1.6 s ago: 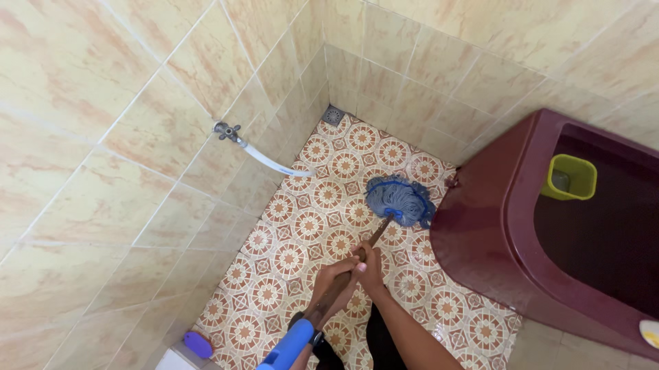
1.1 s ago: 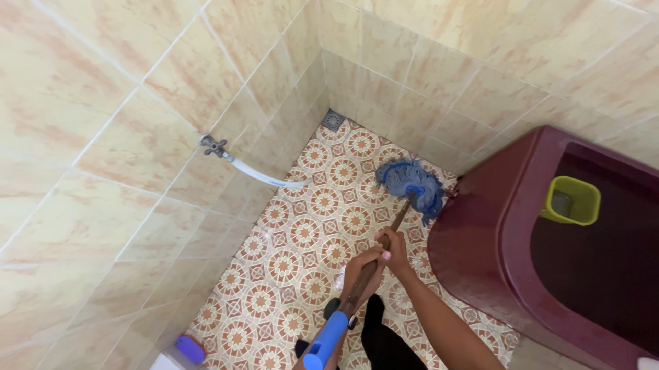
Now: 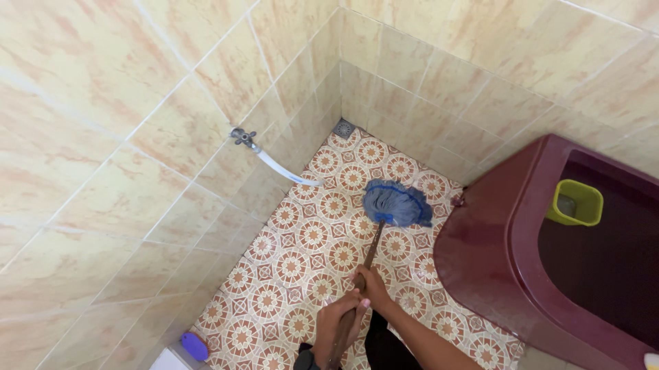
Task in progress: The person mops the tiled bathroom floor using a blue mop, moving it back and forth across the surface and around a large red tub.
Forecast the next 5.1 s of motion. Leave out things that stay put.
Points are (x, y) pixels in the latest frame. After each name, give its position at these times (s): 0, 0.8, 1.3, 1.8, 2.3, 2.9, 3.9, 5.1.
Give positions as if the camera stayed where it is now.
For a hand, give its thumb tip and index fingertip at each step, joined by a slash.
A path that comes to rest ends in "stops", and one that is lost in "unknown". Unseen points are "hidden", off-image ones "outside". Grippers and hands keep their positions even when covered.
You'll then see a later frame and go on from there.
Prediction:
blue string mop with wooden handle: (384, 217) (401, 170) (401, 164) (361, 203) (334, 223) (345, 164) (325, 182) (316, 147)
left hand: (367, 299)/(364, 304) (399, 244)/(397, 248) (410, 229)/(406, 235) (347, 278)/(343, 281) (314, 304)/(316, 304) (350, 232)/(347, 236) (311, 258)/(310, 259) (319, 203)/(320, 205)
right hand: (352, 287)/(356, 276) (381, 234)/(378, 221) (385, 225)/(382, 216) (338, 267)/(341, 258) (314, 282)/(316, 273) (337, 224)/(342, 222) (313, 250)/(314, 242) (317, 186)/(317, 199)

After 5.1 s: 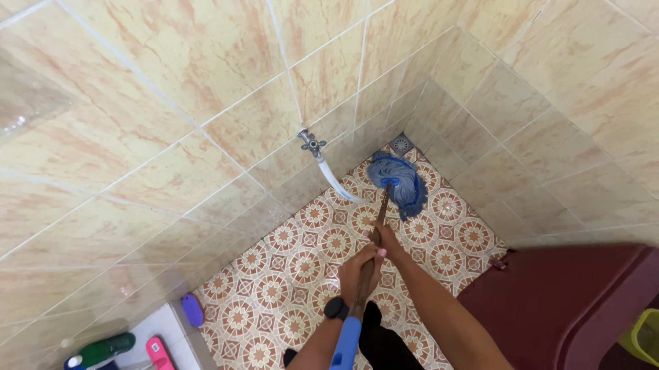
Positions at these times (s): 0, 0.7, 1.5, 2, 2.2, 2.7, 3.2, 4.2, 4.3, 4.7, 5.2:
blue string mop with wooden handle: (390, 181) (361, 234) (354, 215) (335, 232) (317, 257) (322, 241) (313, 245) (283, 294) (283, 291) (296, 263) (278, 272)
left hand: (383, 251)/(381, 251) (333, 320)/(331, 321) (334, 304)/(335, 302) (297, 331)/(300, 324) (267, 358)/(267, 349) (291, 344)/(296, 340) (279, 319)/(277, 326) outside outside outside outside
right hand: (371, 216)/(366, 228) (324, 289)/(329, 280) (330, 278)/(333, 268) (302, 296)/(308, 291) (281, 314)/(288, 311) (300, 305)/(306, 295) (345, 273)/(316, 274) (256, 341)/(268, 329) (258, 338)/(267, 325) (283, 319)/(290, 304) (265, 322)/(271, 310)

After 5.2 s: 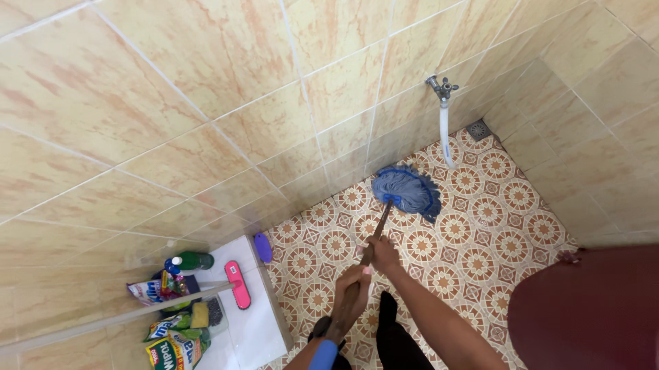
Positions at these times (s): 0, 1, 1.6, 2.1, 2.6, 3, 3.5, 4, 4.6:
blue string mop with wooden handle: (392, 198) (374, 205) (328, 247) (334, 228) (361, 265) (382, 242) (399, 244) (422, 246) (439, 249)
left hand: (368, 270)/(365, 285) (341, 297)/(341, 310) (271, 323)/(276, 333) (301, 312)/(301, 327) (291, 308)/(291, 327) (332, 303)/(330, 313) (359, 296)/(352, 307) (381, 303)/(369, 310) (410, 306)/(402, 315)
right hand: (362, 249)/(365, 241) (344, 261)/(350, 254) (292, 294)/(298, 291) (310, 279)/(316, 273) (321, 295)/(319, 287) (341, 276)/(346, 272) (359, 280)/(365, 272) (375, 277)/(381, 271) (389, 279)/(398, 273)

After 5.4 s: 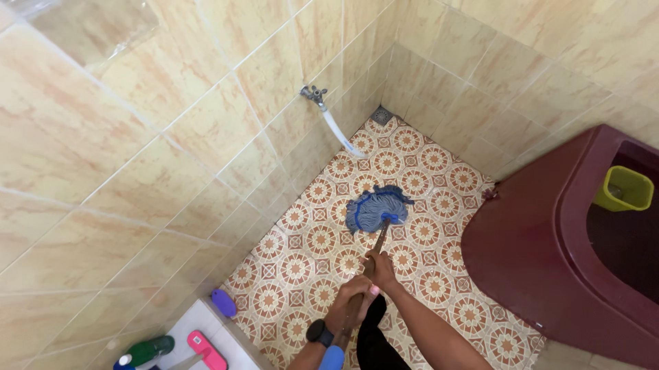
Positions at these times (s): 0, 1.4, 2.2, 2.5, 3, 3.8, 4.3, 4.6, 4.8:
blue string mop with wooden handle: (387, 218) (413, 226) (423, 247) (434, 236) (438, 275) (452, 284) (460, 310) (477, 312) (480, 325)
left hand: (377, 287)/(370, 297) (386, 306)/(375, 314) (398, 315)/(383, 319) (399, 312)/(390, 318) (391, 302)/(381, 306) (402, 331)/(396, 332) (411, 343)/(402, 343) outside (427, 368)/(417, 364)
right hand: (360, 262)/(364, 251) (373, 275)/(379, 264) (381, 273)/(384, 274) (384, 277)/(392, 272) (380, 280)/(388, 283) (388, 298)/(398, 292) (399, 308)/(408, 305) (411, 326)/(417, 323) (413, 323)/(420, 322)

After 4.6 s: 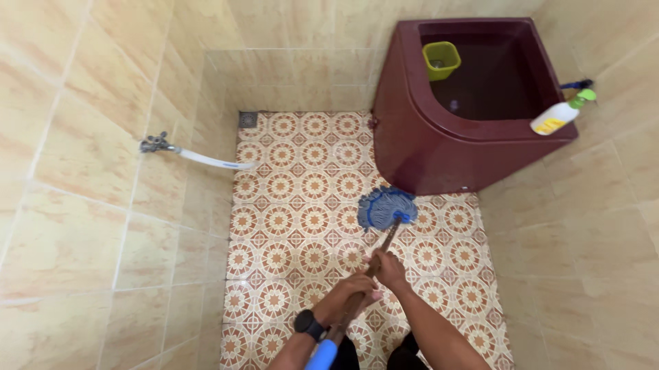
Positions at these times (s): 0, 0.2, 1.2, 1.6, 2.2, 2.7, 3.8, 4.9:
blue string mop with wooden handle: (398, 216) (404, 223) (450, 220) (466, 236) (482, 213) (509, 235) (532, 260) (510, 254)
left hand: (379, 300)/(375, 302) (380, 287)/(374, 290) (441, 292)/(434, 292) (457, 283)/(442, 284) (487, 300)/(473, 298) (511, 291)/(497, 287) (500, 294)/(486, 295) (506, 304)/(493, 304)
right hand: (370, 263)/(372, 258) (367, 261)/(372, 255) (405, 255)/(410, 251) (413, 255)/(419, 254) (436, 250)/(441, 250) (446, 264)/(457, 255) (466, 272)/(469, 269) (446, 267)/(453, 273)

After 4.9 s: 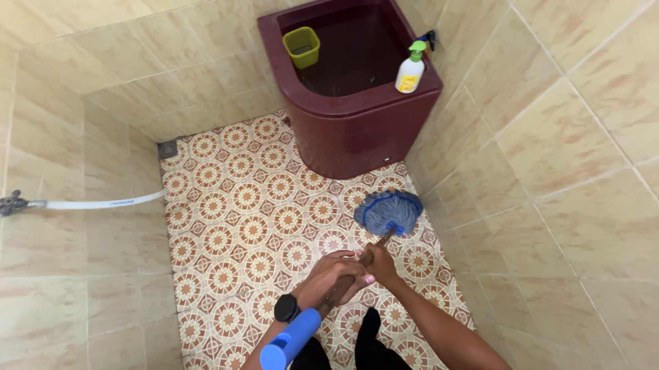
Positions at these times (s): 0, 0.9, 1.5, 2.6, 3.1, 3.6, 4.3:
blue string mop with wooden handle: (393, 227) (342, 212) (307, 225) (261, 216) (241, 235) (214, 218) (201, 160)
left hand: (370, 281)/(361, 283) (322, 284)/(322, 291) (279, 279)/(281, 289) (232, 290)/(240, 297) (202, 292)/(209, 301) (179, 293)/(186, 301) (183, 229)/(189, 233)
right hand: (356, 253)/(365, 257) (320, 258)/(326, 257) (289, 269)/(293, 260) (256, 265)/(264, 264) (240, 283)/(242, 272) (227, 272)/(227, 262) (222, 218)/(221, 213)

